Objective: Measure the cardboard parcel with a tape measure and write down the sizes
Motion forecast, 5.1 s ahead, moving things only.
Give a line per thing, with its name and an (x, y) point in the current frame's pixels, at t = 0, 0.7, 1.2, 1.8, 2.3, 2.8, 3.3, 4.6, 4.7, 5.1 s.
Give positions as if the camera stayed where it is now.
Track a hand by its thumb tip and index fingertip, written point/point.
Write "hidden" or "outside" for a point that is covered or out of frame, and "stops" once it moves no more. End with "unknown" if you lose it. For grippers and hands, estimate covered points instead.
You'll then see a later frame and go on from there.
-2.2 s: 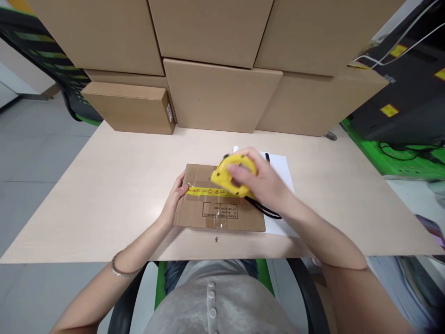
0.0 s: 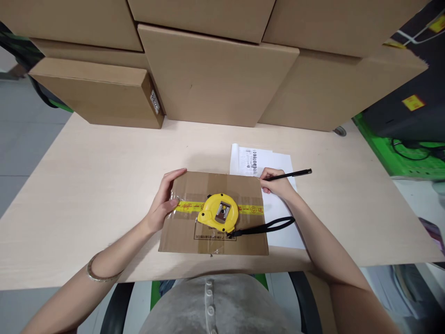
black pen: (287, 175) (287, 175) (288, 175) (288, 174) (289, 175) (289, 174) (289, 173) (266, 163) (261, 166) (256, 166)
left hand: (178, 199)/(183, 171) (178, 199)/(183, 171) (178, 198)/(184, 172) (178, 200)/(184, 172) (178, 201)/(184, 172) (178, 201)/(184, 172) (177, 201)/(184, 172) (178, 200)/(190, 182) (174, 197)/(190, 182) (161, 189)/(191, 182)
right hand: (252, 180)/(263, 183) (252, 179)/(264, 183) (253, 180)/(264, 183) (253, 179)/(265, 182) (253, 179)/(266, 183) (254, 180)/(266, 183) (253, 179)/(266, 182) (256, 175)/(273, 186) (255, 174)/(272, 185) (217, 214)/(219, 192)

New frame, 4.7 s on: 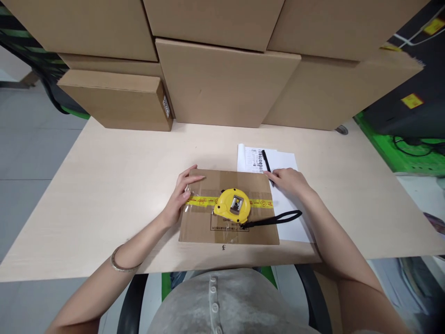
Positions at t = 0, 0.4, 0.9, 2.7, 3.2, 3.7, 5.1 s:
taped SF cardboard parcel: (229, 206) (229, 206) (229, 206) (229, 206) (237, 195) (233, 196) (233, 194)
yellow tape measure: (234, 206) (235, 206) (195, 199) (297, 168) (326, 198) (310, 202) (314, 186)
left hand: (189, 193)/(202, 179) (177, 185)/(203, 179) (176, 179)/(201, 180) (175, 175)/(188, 164) (160, 172)/(189, 156) (178, 200)/(189, 168) (180, 191)/(190, 180)
right hand: (261, 172)/(278, 183) (231, 206)/(231, 187) (189, 212)/(182, 192) (289, 159)/(282, 162) (316, 187)/(315, 194) (288, 210)/(301, 189) (303, 198)/(303, 182)

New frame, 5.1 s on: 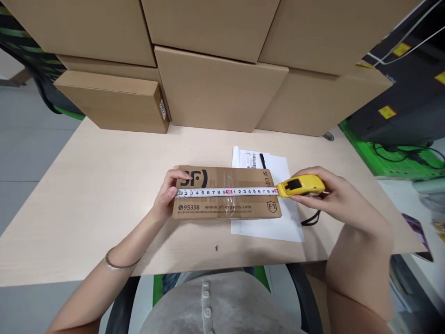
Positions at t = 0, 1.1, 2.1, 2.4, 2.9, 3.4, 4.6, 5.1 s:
taped SF cardboard parcel: (227, 193) (219, 212) (224, 217) (224, 217) (224, 217) (224, 217) (219, 204) (217, 205)
yellow tape measure: (302, 186) (283, 178) (217, 167) (242, 169) (272, 173) (225, 169) (260, 189) (231, 208)
left hand: (175, 190)/(185, 179) (179, 245)/(184, 213) (194, 154)/(211, 160) (205, 168)/(209, 165) (208, 170)/(210, 166) (188, 162)/(210, 150) (180, 188)/(185, 170) (182, 188)/(184, 171)
right hand: (292, 197)/(292, 183) (280, 168)/(284, 178) (208, 178)/(209, 164) (234, 180)/(233, 167) (260, 183)/(263, 169) (218, 181)/(223, 166) (253, 184)/(255, 183) (260, 171)/(258, 177)

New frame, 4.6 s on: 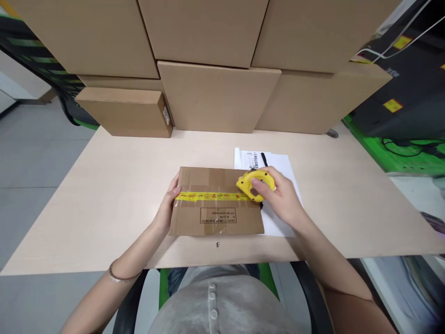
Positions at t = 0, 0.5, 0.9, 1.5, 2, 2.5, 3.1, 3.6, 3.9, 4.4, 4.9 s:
yellow tape measure: (256, 185) (228, 202) stops
black pen: (264, 161) (264, 161) (267, 166) (289, 175) stops
right hand: (248, 179)/(252, 180) (255, 167)/(255, 174) (263, 175)/(275, 184) (255, 178)/(265, 180) (254, 179)/(266, 184) stops

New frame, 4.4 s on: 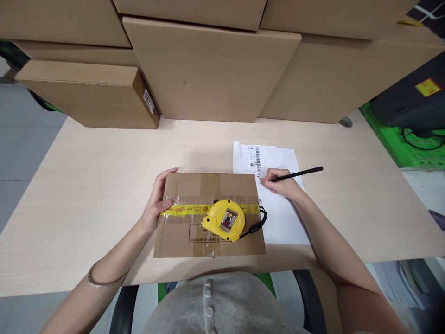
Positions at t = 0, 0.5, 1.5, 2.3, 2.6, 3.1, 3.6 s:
yellow tape measure: (225, 220) (225, 220) (225, 220) (225, 220) (225, 220) (178, 215) (211, 213)
black pen: (295, 174) (294, 174) (296, 173) (260, 166) (254, 163) stops
left hand: (172, 201)/(175, 171) (172, 200)/(175, 171) (172, 200)/(175, 172) (171, 200)/(181, 181) (154, 196)/(183, 188) (149, 187)/(183, 184) (168, 208)/(183, 190)
right hand: (257, 180)/(272, 184) (257, 180)/(271, 184) (258, 179)/(273, 184) (255, 178)/(275, 188) (236, 207)/(244, 176) (174, 237)/(176, 200) (216, 223)/(198, 200)

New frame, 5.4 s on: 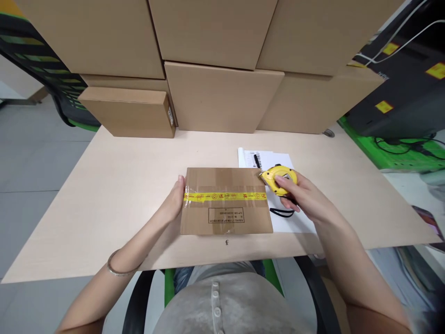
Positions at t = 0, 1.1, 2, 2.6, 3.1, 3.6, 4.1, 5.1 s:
taped SF cardboard parcel: (227, 200) (237, 195) (237, 195) (237, 195) (229, 194) stops
yellow tape measure: (280, 180) (199, 185) (308, 181) (214, 192) (292, 172) (258, 147) (224, 151) (267, 156)
left hand: (180, 174)/(203, 175) (181, 180)/(196, 176) (192, 188)/(196, 179) (182, 195)/(196, 184) (191, 227)/(190, 194) (238, 246)/(239, 226) (190, 144)/(213, 147) (211, 160)/(213, 158)
right hand: (273, 176)/(278, 183) (194, 195)/(182, 180) (303, 191)/(300, 173) (215, 201)/(211, 188) (288, 165)/(288, 171) (253, 141)/(253, 146) (214, 165)/(216, 148) (260, 168)/(261, 153)

